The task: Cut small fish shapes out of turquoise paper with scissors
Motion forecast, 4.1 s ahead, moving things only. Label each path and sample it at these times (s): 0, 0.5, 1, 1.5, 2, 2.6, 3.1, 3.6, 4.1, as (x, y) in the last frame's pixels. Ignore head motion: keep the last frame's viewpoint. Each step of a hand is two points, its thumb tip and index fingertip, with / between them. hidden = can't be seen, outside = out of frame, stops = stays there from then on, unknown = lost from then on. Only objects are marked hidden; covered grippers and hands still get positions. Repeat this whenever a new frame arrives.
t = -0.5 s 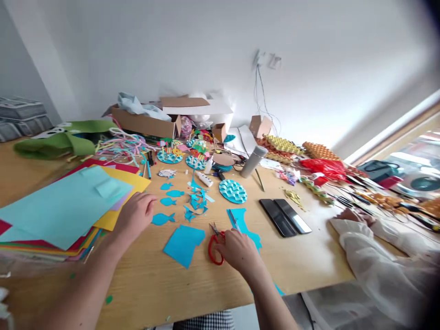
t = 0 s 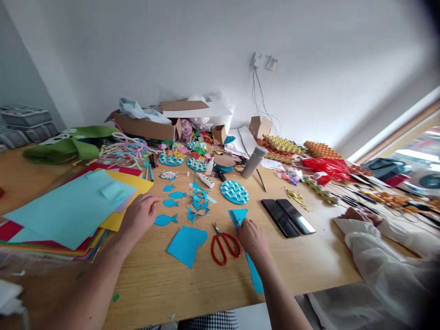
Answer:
clear pen with black tip: (239, 227) (229, 212) (183, 201) (166, 197) (167, 200) stops
left hand: (154, 203)/(161, 202) (153, 204)/(163, 201) (154, 227)/(162, 224) (166, 238)/(167, 225) (170, 242)/(169, 226) (168, 235)/(169, 223) (168, 236)/(169, 223) (166, 235)/(170, 221) (163, 235)/(169, 222)
right hand: (240, 226)/(241, 229) (234, 204)/(230, 200) (194, 191)/(194, 198) (178, 201)/(177, 207) (172, 209)/(174, 214) (172, 211)/(175, 218) stops

